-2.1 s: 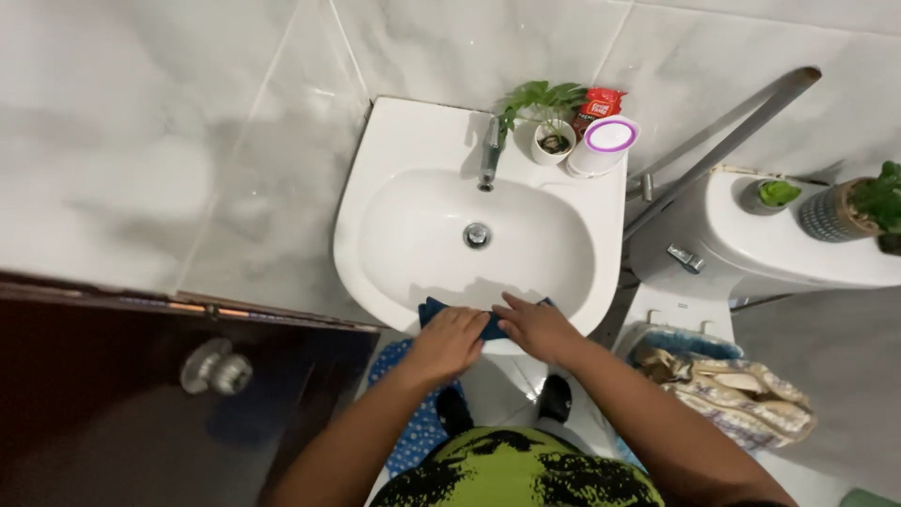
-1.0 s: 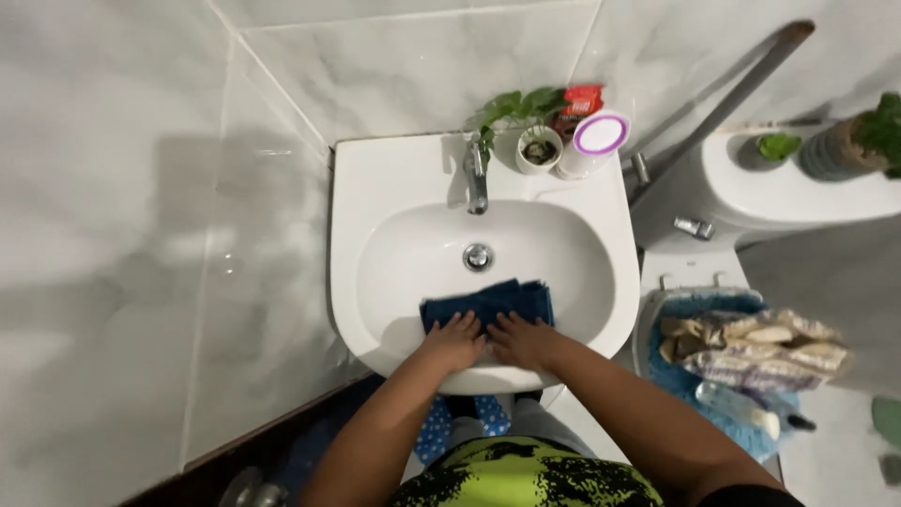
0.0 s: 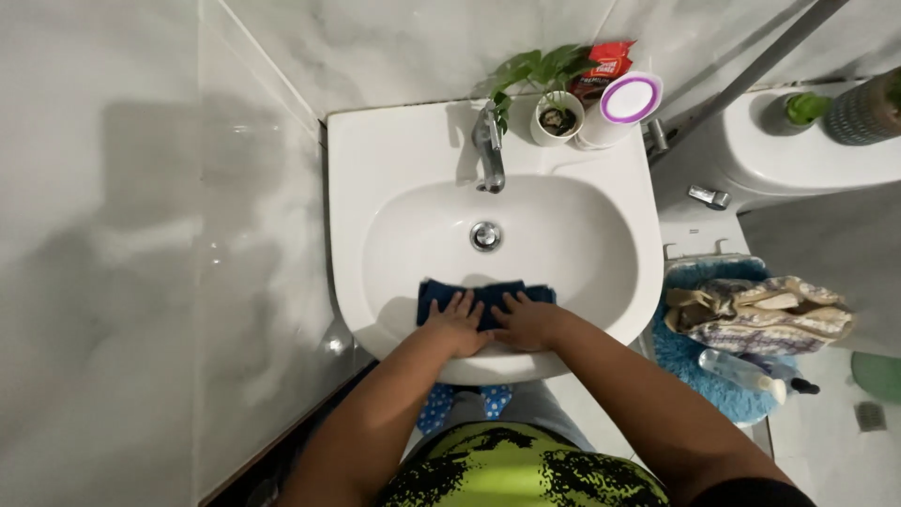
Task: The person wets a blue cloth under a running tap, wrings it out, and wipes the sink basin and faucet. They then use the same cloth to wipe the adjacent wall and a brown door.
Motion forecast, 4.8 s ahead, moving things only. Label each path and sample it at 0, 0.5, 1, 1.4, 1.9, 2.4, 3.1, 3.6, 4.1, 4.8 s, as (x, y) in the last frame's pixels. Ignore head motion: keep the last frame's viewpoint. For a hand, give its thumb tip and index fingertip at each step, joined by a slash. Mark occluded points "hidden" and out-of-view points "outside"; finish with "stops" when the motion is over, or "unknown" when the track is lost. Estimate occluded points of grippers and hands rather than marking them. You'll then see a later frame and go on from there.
blue cloth: (487, 300) (477, 277) (475, 301) (473, 297) (470, 278) (472, 270) (523, 241) (535, 229) (537, 223) (504, 257)
left hand: (494, 333)/(480, 308) (483, 322)/(470, 276) (489, 339)/(467, 308) (488, 320)/(467, 302) (456, 316)/(464, 277) (460, 280)/(464, 267) (481, 267)/(479, 247) (506, 255)/(506, 234) (510, 268)/(507, 230) (474, 275)/(474, 264)
right hand: (504, 341)/(496, 326) (501, 316)/(485, 283) (491, 335)/(485, 315) (494, 322)/(488, 316) (482, 315)/(475, 287) (483, 300)/(488, 285) (570, 252)/(569, 231) (565, 248)/(558, 229) (566, 250)/(561, 222) (545, 285)/(532, 271)

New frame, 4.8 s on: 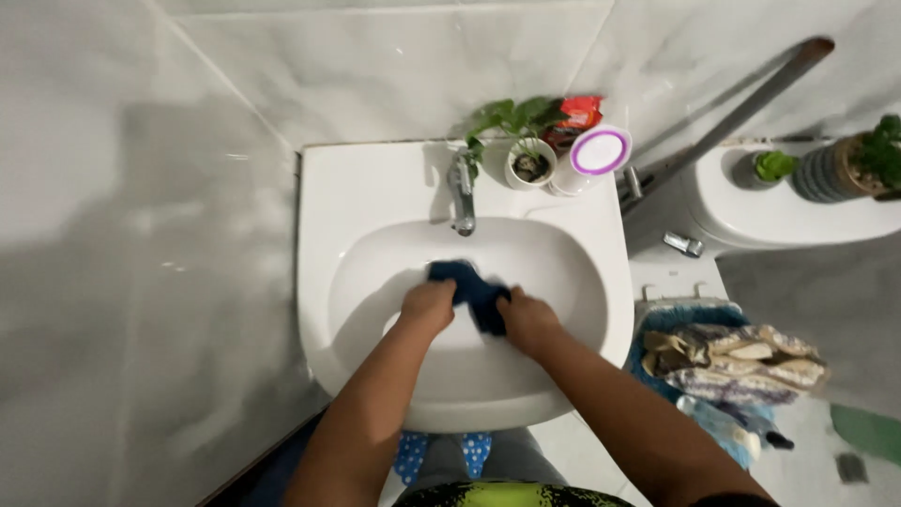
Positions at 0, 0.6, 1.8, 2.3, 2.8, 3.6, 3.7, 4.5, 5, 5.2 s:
blue cloth: (474, 292) (367, 349) (360, 203) (347, 265) (432, 344) (591, 317) (592, 285) (564, 223) (535, 254) (533, 281)
left hand: (446, 309)/(446, 299) (328, 373)/(323, 367) (368, 241)/(339, 203) (356, 310)/(340, 266) (431, 387)/(430, 368) (610, 363)/(606, 323) (608, 332)/(605, 289) (565, 264)/(566, 238) (556, 306)/(537, 275) (542, 309)/(511, 267)
right hand: (513, 318)/(501, 304) (417, 337)/(411, 318) (370, 235)/(365, 194) (369, 320)/(357, 280) (455, 385)/(444, 364) (626, 351)/(618, 327) (631, 324)/(618, 293) (602, 225)/(575, 214) (555, 273)/(535, 262) (566, 285)/(544, 261)

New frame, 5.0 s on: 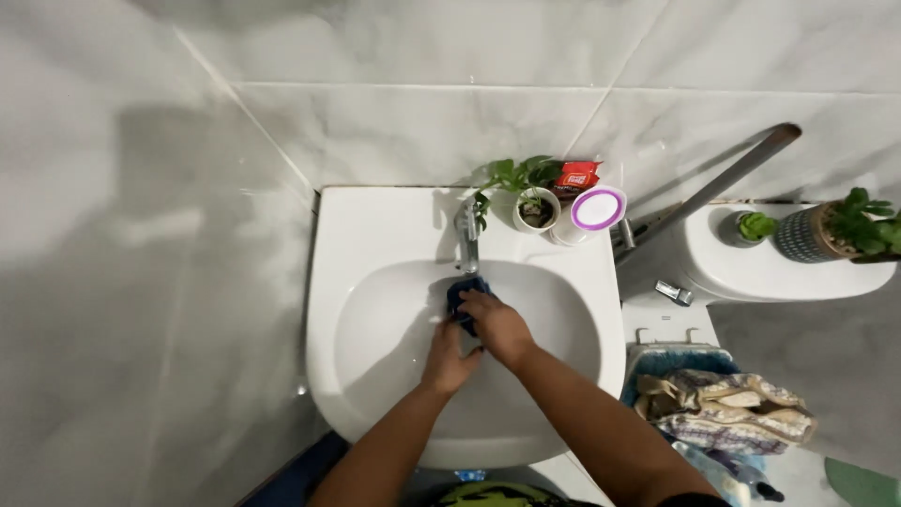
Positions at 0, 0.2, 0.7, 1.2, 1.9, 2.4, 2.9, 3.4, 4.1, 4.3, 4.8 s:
blue cloth: (466, 299) (455, 320) (450, 318) (471, 319) (461, 314) (456, 342) (460, 286) (485, 288) (447, 357) (470, 332) (467, 301)
chrome faucet handle: (472, 225) (472, 225) (473, 227) (486, 231) (485, 214) (485, 214) (485, 214) (485, 214) (485, 214) (497, 212) (480, 201)
left hand: (485, 349)/(470, 319) (464, 347)/(439, 306) (450, 336)/(439, 304) (462, 330)/(454, 296) (447, 308)/(448, 306) (469, 343)/(461, 352) (481, 312)/(468, 299) (474, 311)/(489, 309) (465, 340)/(464, 311) (462, 352)/(460, 315) (458, 315)/(465, 290)
right hand: (479, 316)/(462, 304) (483, 325)/(464, 301) (439, 273)/(464, 278) (474, 258)/(493, 269) (466, 280)/(469, 284) (453, 272)/(453, 284) (479, 275)/(463, 292) (432, 356)/(420, 355) (475, 330)/(460, 317) (500, 252)/(499, 212) (497, 262)/(504, 259)

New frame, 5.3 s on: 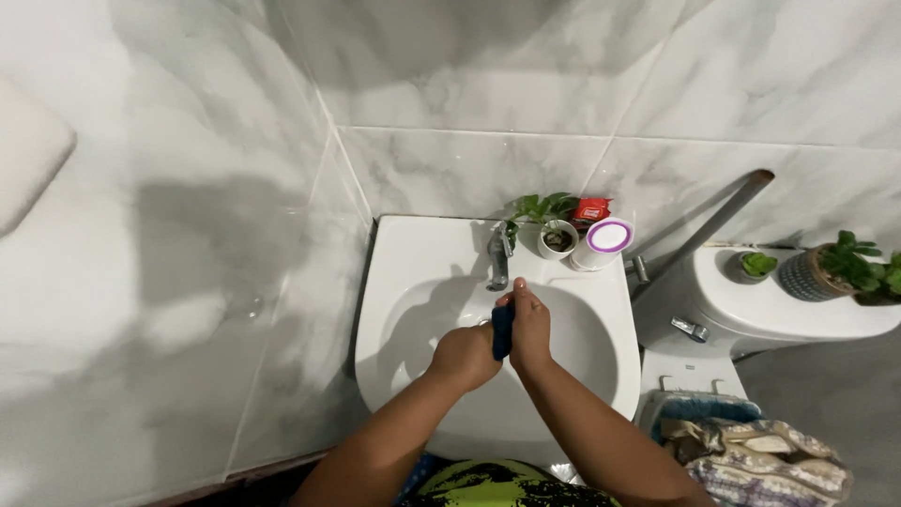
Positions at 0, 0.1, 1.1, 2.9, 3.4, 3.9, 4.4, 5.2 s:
blue cloth: (501, 332) (499, 334) (440, 284) outside outside outside outside outside
left hand: (493, 351)/(487, 351) (495, 354)/(487, 359) (448, 299)/(440, 274) (72, 467)/outside outside outside outside outside
right hand: (519, 279)/(500, 303) (518, 276)/(499, 307) (460, 290)/(461, 261) outside outside outside outside outside

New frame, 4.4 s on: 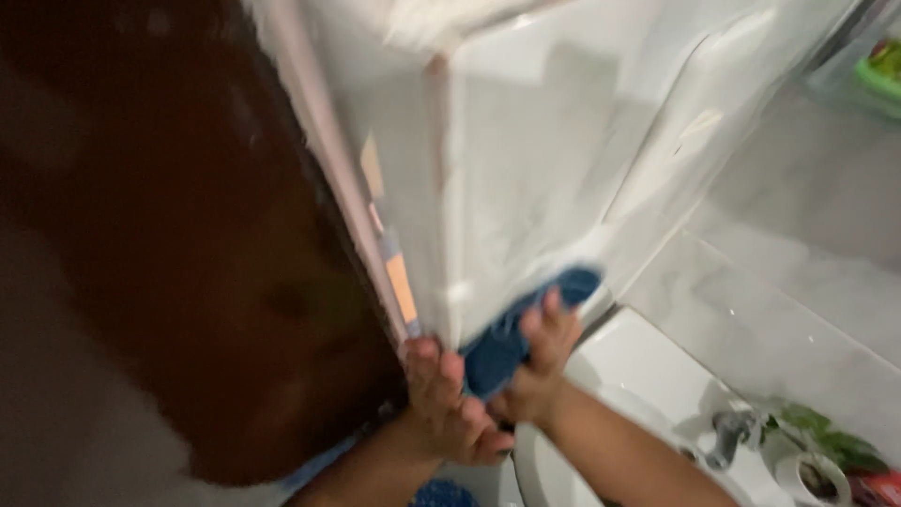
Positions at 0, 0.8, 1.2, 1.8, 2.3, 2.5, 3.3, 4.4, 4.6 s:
blue cloth: (518, 328) (606, 266) (555, 311) (520, 318) (460, 340) (456, 268) (413, 339) (437, 334) (482, 269)
left hand: (503, 445)/(476, 401) (526, 398)/(519, 390) (584, 396)/(588, 381) (551, 394)/(559, 379) (476, 412)/(445, 397) (464, 418)/(429, 413) (446, 437)/(404, 433) (431, 446)/(399, 416) (417, 450)/(389, 411)
right hand: (484, 381)/(483, 339) (565, 301)/(593, 255) (554, 324)/(563, 314) (504, 340)/(520, 321) (451, 344)/(467, 337) (399, 317)/(410, 295) (365, 400)/(368, 353) (423, 362)/(418, 348) (448, 311)/(467, 278)

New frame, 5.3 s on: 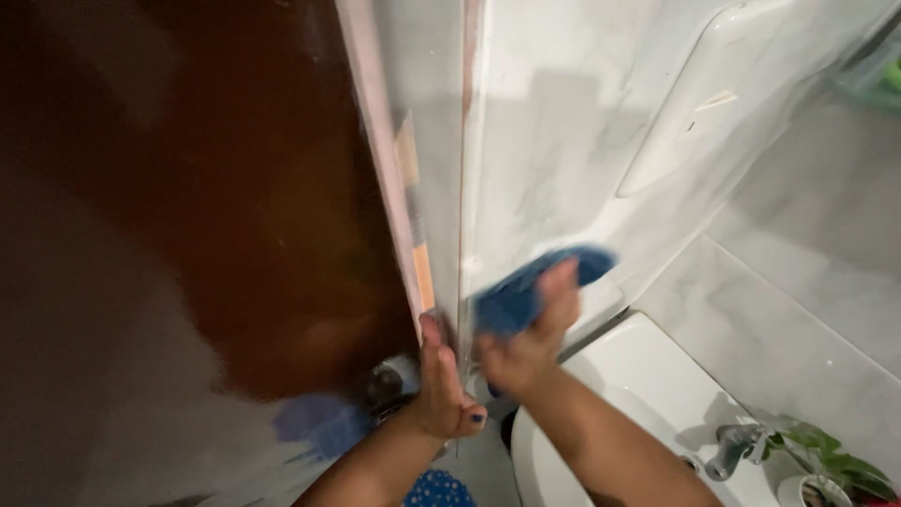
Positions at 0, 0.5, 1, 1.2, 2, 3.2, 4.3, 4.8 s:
blue cloth: (532, 290) (593, 286) (545, 314) (556, 280) (543, 293) (577, 339) (558, 451) (419, 439)
left hand: (476, 411)/(447, 348) (483, 413)/(456, 356) (480, 407)/(449, 360) (489, 394)/(453, 357) (497, 367)/(465, 318) (497, 358)/(492, 305) (554, 459)/(565, 427) (335, 459)/(341, 433)
right hand: (486, 333)/(511, 311) (584, 286)/(631, 243) (517, 335)/(560, 301) (517, 316)/(559, 275) (500, 318)/(530, 292) (585, 326)/(602, 259) (552, 461)/(543, 396) (467, 399)/(455, 369)

